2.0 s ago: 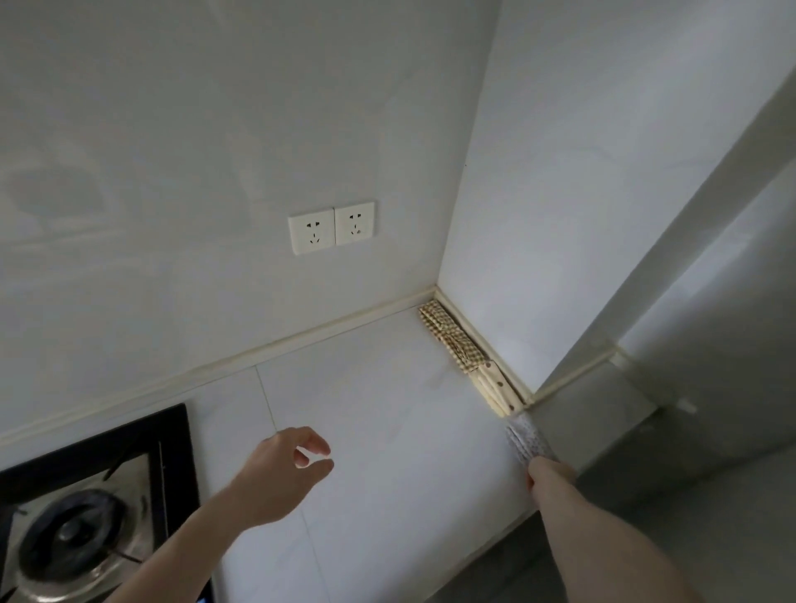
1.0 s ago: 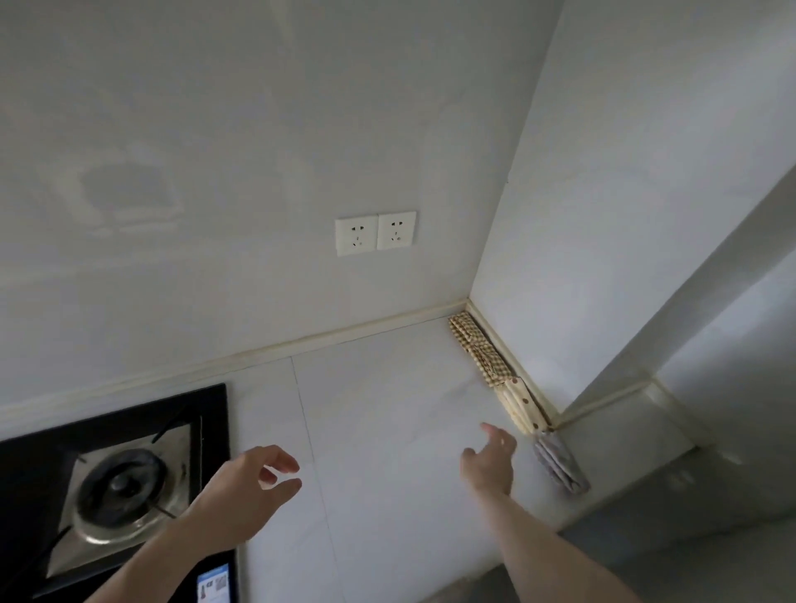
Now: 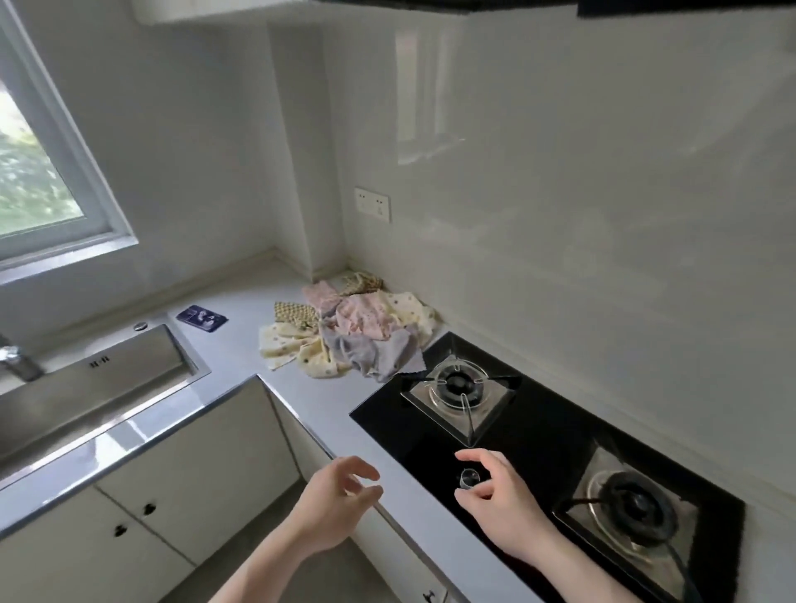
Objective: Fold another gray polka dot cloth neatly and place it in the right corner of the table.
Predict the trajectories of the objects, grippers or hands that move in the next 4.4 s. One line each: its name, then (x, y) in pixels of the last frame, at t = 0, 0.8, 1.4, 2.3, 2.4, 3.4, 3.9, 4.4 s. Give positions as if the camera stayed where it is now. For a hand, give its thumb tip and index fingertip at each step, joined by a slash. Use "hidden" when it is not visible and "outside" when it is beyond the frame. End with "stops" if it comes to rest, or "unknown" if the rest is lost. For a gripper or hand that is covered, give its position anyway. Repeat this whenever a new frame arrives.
gray polka dot cloth: (352, 351) (352, 351) (352, 351) (362, 356) (364, 356) (368, 368) (366, 371) (373, 374)
left hand: (378, 486)/(377, 479) (310, 380)/(309, 373) (338, 376)/(350, 362) (339, 381)/(335, 372) (340, 381)/(337, 368) (341, 387)/(334, 386) (340, 383)/(340, 372) (345, 394)/(348, 390)
right hand: (457, 486)/(453, 453) (368, 379)/(371, 360) (364, 385)/(363, 371) (362, 397)/(367, 387) (364, 398)/(371, 388) (347, 399)/(360, 390) (350, 402)/(356, 404) (366, 395)/(366, 401)

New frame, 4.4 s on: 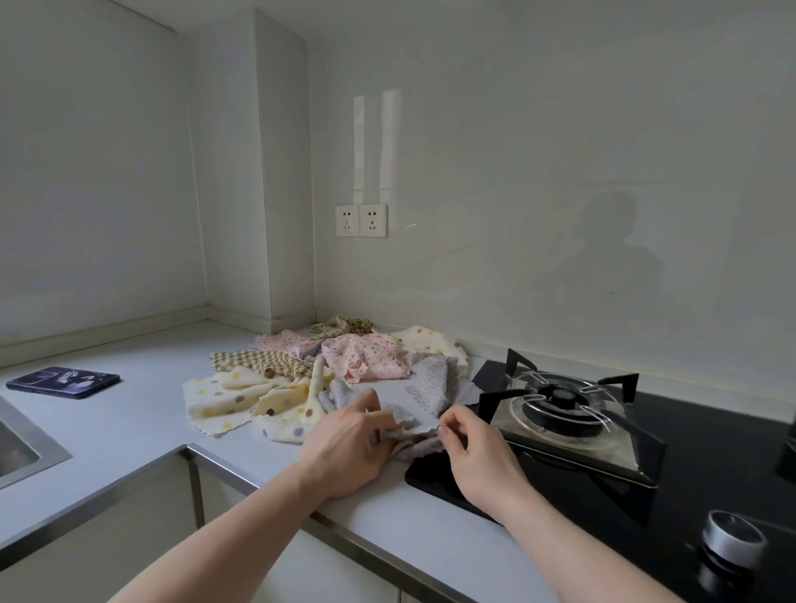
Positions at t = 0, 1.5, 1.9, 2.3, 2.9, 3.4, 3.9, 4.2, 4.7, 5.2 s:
gray polka dot cloth: (404, 429) (488, 372) (500, 543) (488, 514) (471, 506) (478, 507) (496, 497) (473, 507) (453, 514) (449, 501)
left hand: (391, 441)/(393, 433) (442, 278)/(414, 299) (422, 558)/(396, 559) (408, 463)/(399, 482) (403, 467)/(393, 448) (412, 466)/(399, 476) (415, 472)/(405, 484) (401, 459)/(401, 481) (406, 439)/(398, 481) (406, 472)/(403, 482)
right hand: (440, 426)/(442, 437) (644, 301)/(641, 313) (647, 544)/(652, 562) (586, 482)/(586, 477) (538, 467)/(551, 439) (528, 474)/(548, 478) (538, 438)/(554, 424) (486, 440)/(491, 419) (432, 459)/(433, 442) (452, 452)/(464, 437)

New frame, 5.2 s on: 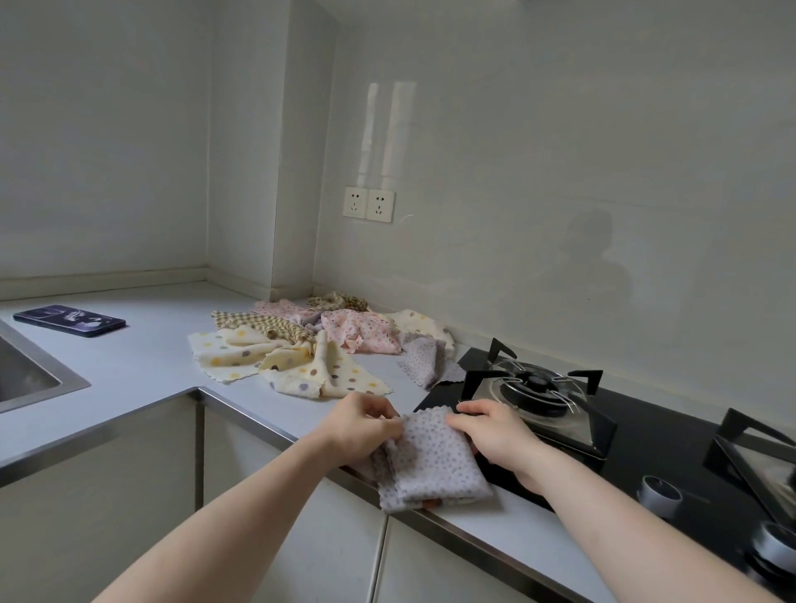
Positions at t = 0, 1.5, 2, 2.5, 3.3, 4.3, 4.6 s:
gray polka dot cloth: (430, 460) (423, 446) (423, 444) (424, 438) (463, 312) outside outside
left hand: (401, 426)/(397, 435) (398, 430)/(390, 436) (399, 430)/(395, 429) (395, 422)/(394, 419) (423, 335)/(422, 338) outside outside
right hand: (442, 414)/(451, 404) (450, 436)/(461, 460) (441, 444)/(447, 439) (437, 447)/(447, 435) (495, 359)/(495, 351) outside outside

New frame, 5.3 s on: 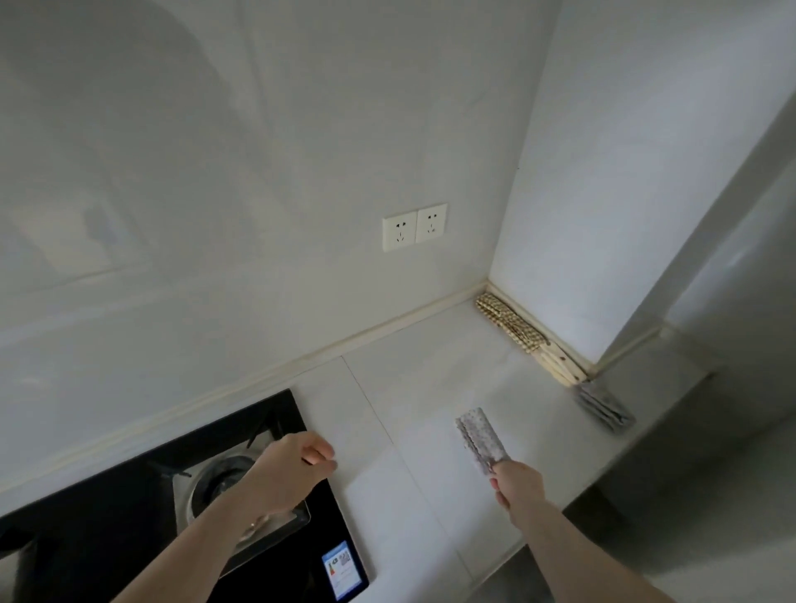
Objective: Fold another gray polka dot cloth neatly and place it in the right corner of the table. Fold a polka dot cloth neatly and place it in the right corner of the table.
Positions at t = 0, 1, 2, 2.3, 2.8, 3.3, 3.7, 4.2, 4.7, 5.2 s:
gray polka dot cloth: (483, 441) (494, 344) (477, 312) (477, 312) hidden hidden hidden hidden hidden hidden
left hand: (336, 462)/(338, 457) (403, 410)/(405, 407) (381, 415)/(384, 409) (375, 443)/(376, 436) outside outside unknown
right hand: (497, 468)/(494, 469) (501, 372)/(498, 368) (470, 343)/(469, 340) (443, 430)/(440, 398) (293, 577)/(273, 540) outside outside outside outside unknown

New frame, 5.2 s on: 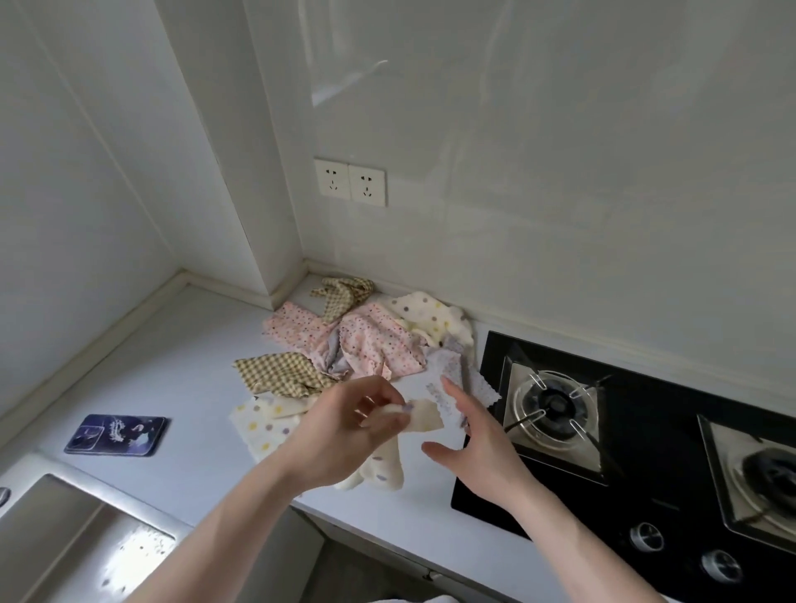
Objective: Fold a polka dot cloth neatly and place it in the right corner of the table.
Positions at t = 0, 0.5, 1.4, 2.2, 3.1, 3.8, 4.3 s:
cream polka dot cloth: (386, 445) (426, 442) (430, 449) (430, 512) (429, 499) (437, 510) (428, 520)
left hand: (408, 412)/(403, 412) (364, 401)/(369, 389) (379, 414)/(363, 414) (371, 548)/(369, 542) (372, 473)/(362, 470) (397, 556)/(416, 529) (388, 547)/(408, 546)
right hand: (422, 445)/(440, 380) (466, 434)/(455, 434) (491, 421)/(484, 416) (490, 559)/(485, 555) (480, 460)/(485, 448) (480, 497)/(485, 498) (444, 508)/(452, 483)

